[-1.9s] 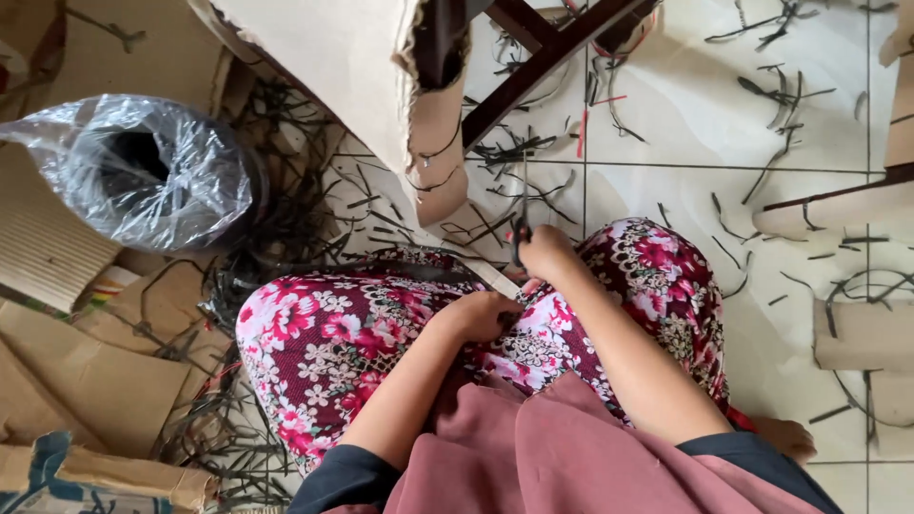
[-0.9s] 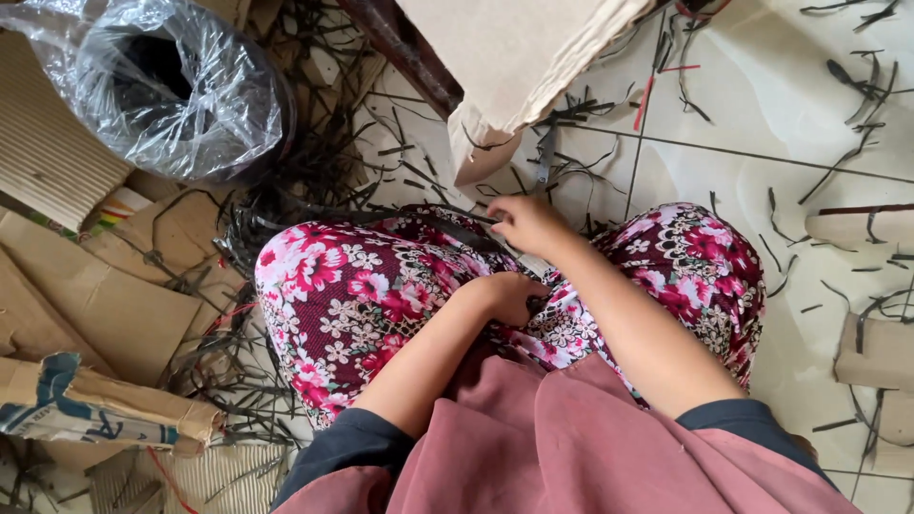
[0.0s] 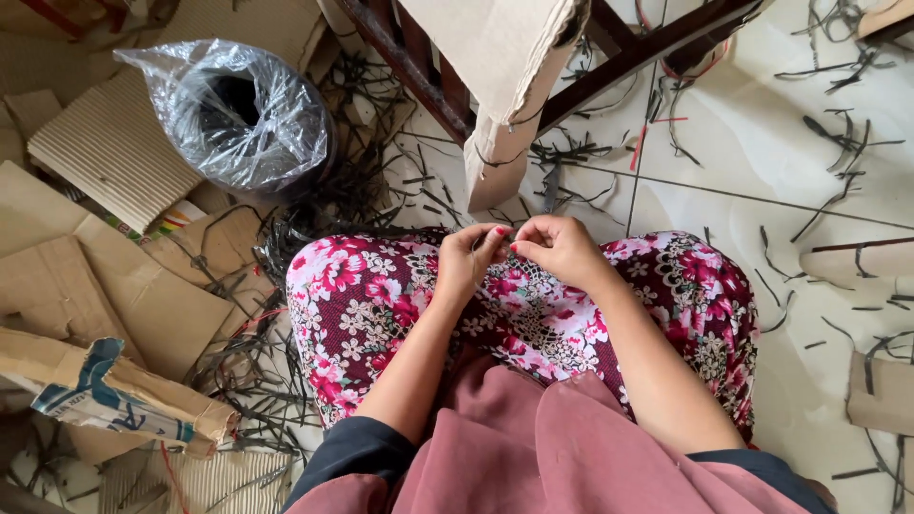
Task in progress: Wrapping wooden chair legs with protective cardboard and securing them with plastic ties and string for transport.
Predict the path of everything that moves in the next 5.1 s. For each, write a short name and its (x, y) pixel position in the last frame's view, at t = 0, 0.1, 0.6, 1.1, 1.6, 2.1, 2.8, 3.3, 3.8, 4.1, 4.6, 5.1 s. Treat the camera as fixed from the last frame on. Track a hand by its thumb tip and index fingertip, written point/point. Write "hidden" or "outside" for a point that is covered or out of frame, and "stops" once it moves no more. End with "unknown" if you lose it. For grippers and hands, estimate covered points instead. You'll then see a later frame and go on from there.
black plastic string: (507, 240) (508, 229) (533, 195) (520, 172) (531, 158) (541, 169) (521, 163) (508, 168) (507, 194) (502, 221) (490, 246) (543, 218)
left hand: (501, 230)/(506, 228) (484, 218)/(491, 215) (455, 197)/(466, 198) (441, 192)/(444, 184) (424, 196)/(410, 177) (430, 192)/(422, 174) (433, 195)/(436, 153) (430, 175)/(433, 168) (462, 221)/(471, 227) (493, 226)/(498, 227) (496, 222)/(505, 225) (486, 220)/(491, 216)
right hand: (518, 250)/(515, 244) (530, 235)/(528, 229) (609, 193)/(612, 189) (575, 154)/(576, 150) (550, 163)/(549, 145) (562, 169)/(552, 164) (541, 162)/(531, 154) (535, 169)/(531, 163) (522, 207)/(517, 200) (519, 230)/(506, 227) (484, 283)/(482, 278) (599, 224)/(605, 221)

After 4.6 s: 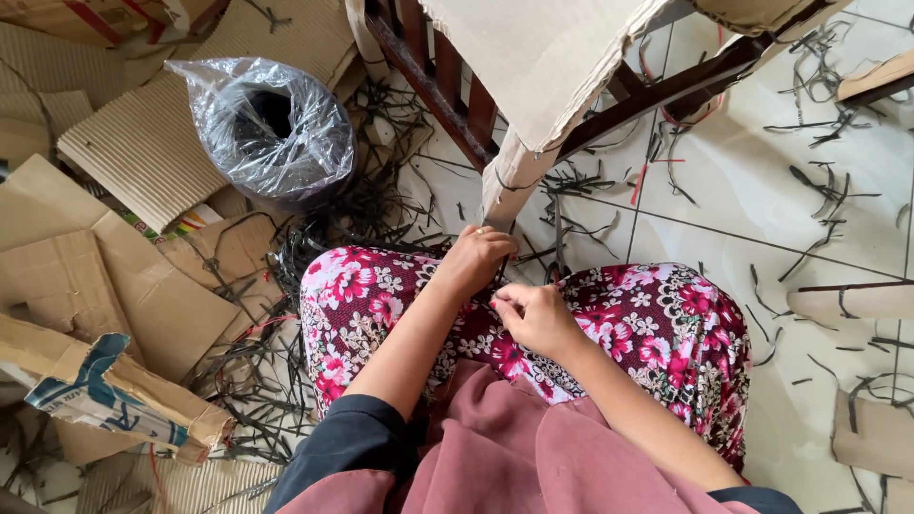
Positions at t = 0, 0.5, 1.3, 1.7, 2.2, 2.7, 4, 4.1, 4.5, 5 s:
black-handled scissors: (558, 246) (558, 246) (587, 241) (631, 240) (575, 311) (566, 302) (610, 238) stops
black plastic string: (503, 271) (552, 250) (529, 260) (529, 261) (532, 258) (528, 259) (504, 251) (505, 250) (519, 232) (502, 241)
left hand: (509, 249)/(517, 252) (500, 246)/(504, 243) (509, 253)/(506, 251) (514, 258)/(503, 260) (518, 259)/(513, 260) (511, 258)/(515, 264) (516, 275)/(509, 274) (499, 262)/(501, 255) (501, 233)/(493, 236) (506, 240)/(502, 242)
right hand: (496, 305)/(494, 301) (604, 259)/(609, 257) (589, 278)/(597, 277) (612, 241)/(612, 273) (591, 324)/(550, 368) (583, 304)/(552, 351) (505, 255)/(485, 243) (513, 250)/(493, 244) (532, 234)/(522, 233) (516, 247)/(505, 249)

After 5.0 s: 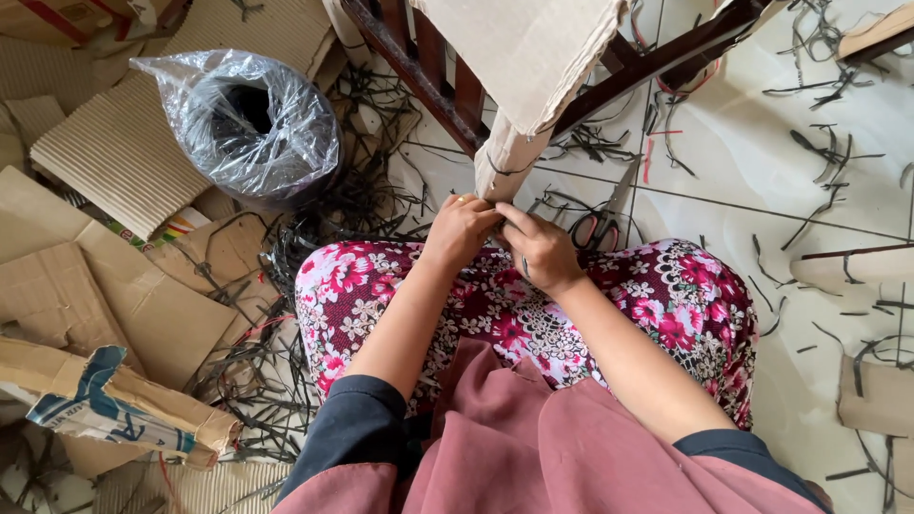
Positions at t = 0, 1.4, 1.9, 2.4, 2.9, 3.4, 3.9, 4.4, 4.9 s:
black plastic string: (500, 221) (489, 219) (492, 223) (506, 199) (516, 223) (509, 207) (502, 205) (498, 211) (488, 212)
left hand: (503, 220)/(499, 222) (490, 229)/(480, 213) (459, 221)/(472, 217) (475, 215)/(495, 226) (497, 206)/(516, 208) (508, 213)/(506, 208) (494, 201)/(497, 199) (494, 223)/(497, 200) (477, 207)/(480, 213)
right hand: (514, 227)/(503, 229) (500, 227)/(493, 221) (522, 219)/(523, 222) (528, 203)/(529, 207) (524, 244)/(523, 248) (512, 222)/(520, 202) (508, 220)/(508, 228) (504, 216)/(503, 219) (502, 226)/(499, 221)

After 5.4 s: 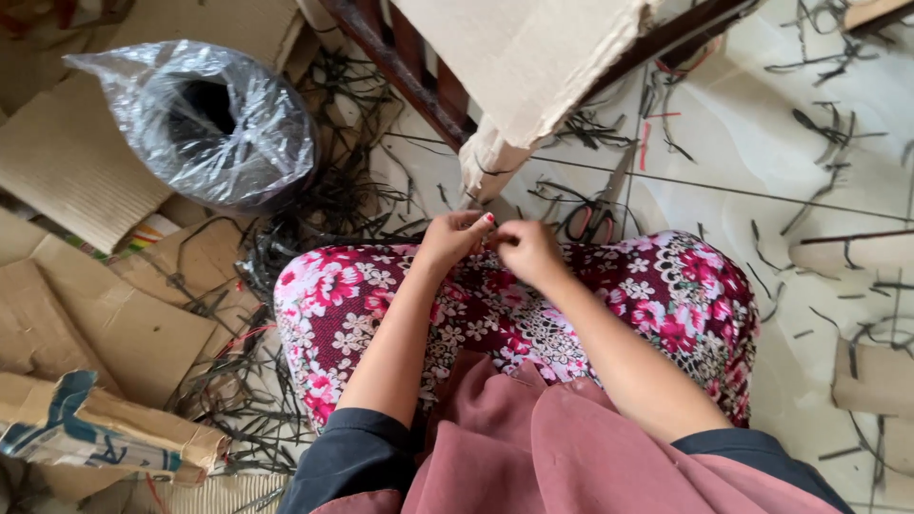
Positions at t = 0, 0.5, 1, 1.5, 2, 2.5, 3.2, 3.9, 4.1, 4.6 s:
black-handled scissors: (601, 206) (604, 198) (549, 249) (522, 273) (523, 259) (576, 233) (562, 208) stops
black plastic string: (481, 211) (480, 223) (480, 216) (465, 207) (463, 214) (463, 213) hidden hidden hidden hidden
dark wooden chair wrapped in cardboard: (528, 64) (528, 64) (528, 64) (528, 64) (528, 64) (528, 64) outside outside outside outside
left hand: (489, 219)/(483, 224) (488, 243)/(484, 253) (483, 251)/(474, 263) (446, 243)/(457, 238) (448, 249)/(459, 254) (459, 238)/(452, 222) (497, 235)/(489, 185) (492, 247)/(489, 196) (490, 247)/(484, 198) (495, 234)/(473, 192)
right hand: (501, 245)/(491, 241) (579, 214)/(599, 218) (553, 251)/(541, 263) (553, 274)/(519, 300) (539, 254)/(531, 287) (565, 237)/(575, 260) (558, 122)/(569, 78) (543, 142)/(560, 105) (549, 145)/(558, 109) (547, 149)/(556, 115)

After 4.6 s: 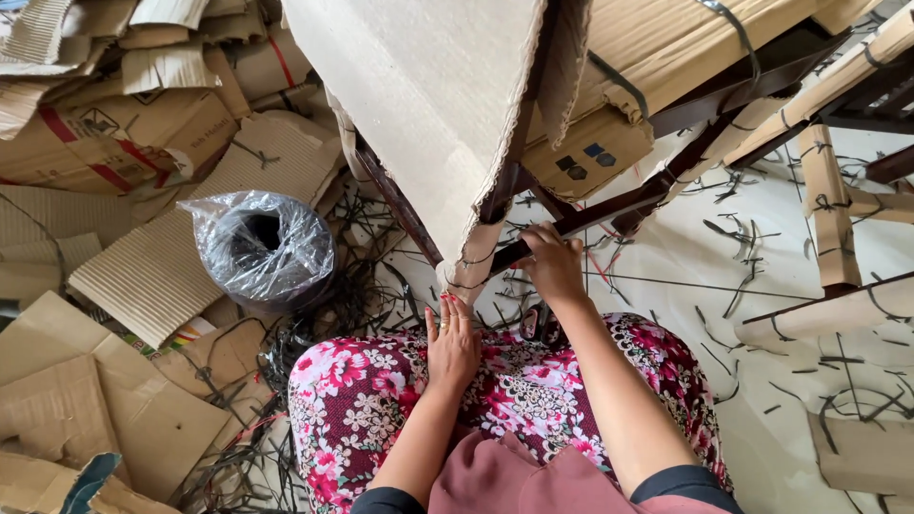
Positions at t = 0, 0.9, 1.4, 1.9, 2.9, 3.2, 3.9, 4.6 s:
dark wooden chair wrapped in cardboard: (550, 107) (544, 130) (560, 154) (572, 142) (595, 153) stops
left hand: (478, 335)/(457, 299) (475, 332)/(425, 290) (458, 325)/(412, 283) (440, 350)/(430, 307) (438, 389)/(441, 381) (361, 450)/(371, 443) outside outside
right hand: (514, 261)/(519, 236) (572, 241)/(563, 212) (554, 274)/(564, 253) (559, 288)/(564, 270) (507, 383)/(493, 372) (497, 376)/(492, 369) (553, 381)/(552, 365) (551, 358)/(549, 344)

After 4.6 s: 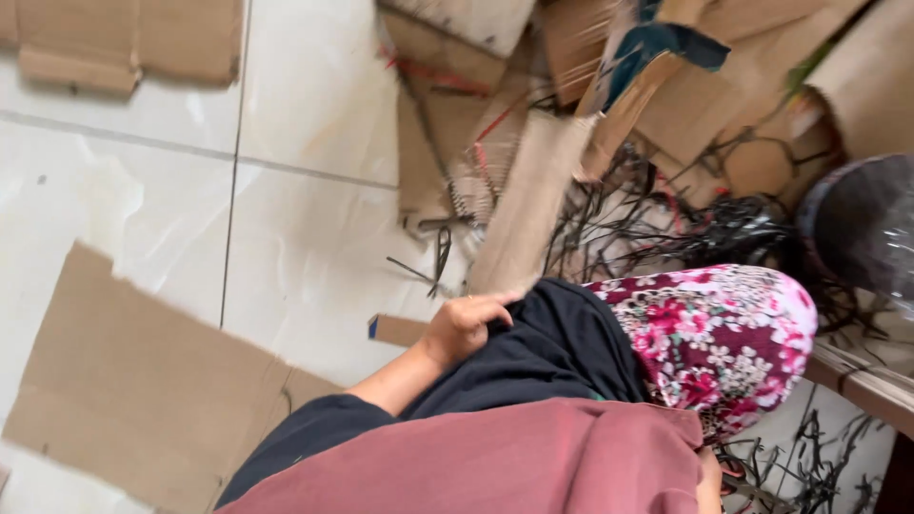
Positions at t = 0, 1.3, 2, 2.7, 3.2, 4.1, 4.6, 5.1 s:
long folded cardboard strip: (528, 207) outside outside outside outside outside outside outside
left hand: (484, 307)/(508, 325) outside (909, 460)/outside outside outside outside outside outside
right hand: (687, 499)/(699, 495) outside outside (898, 504)/outside outside outside outside outside

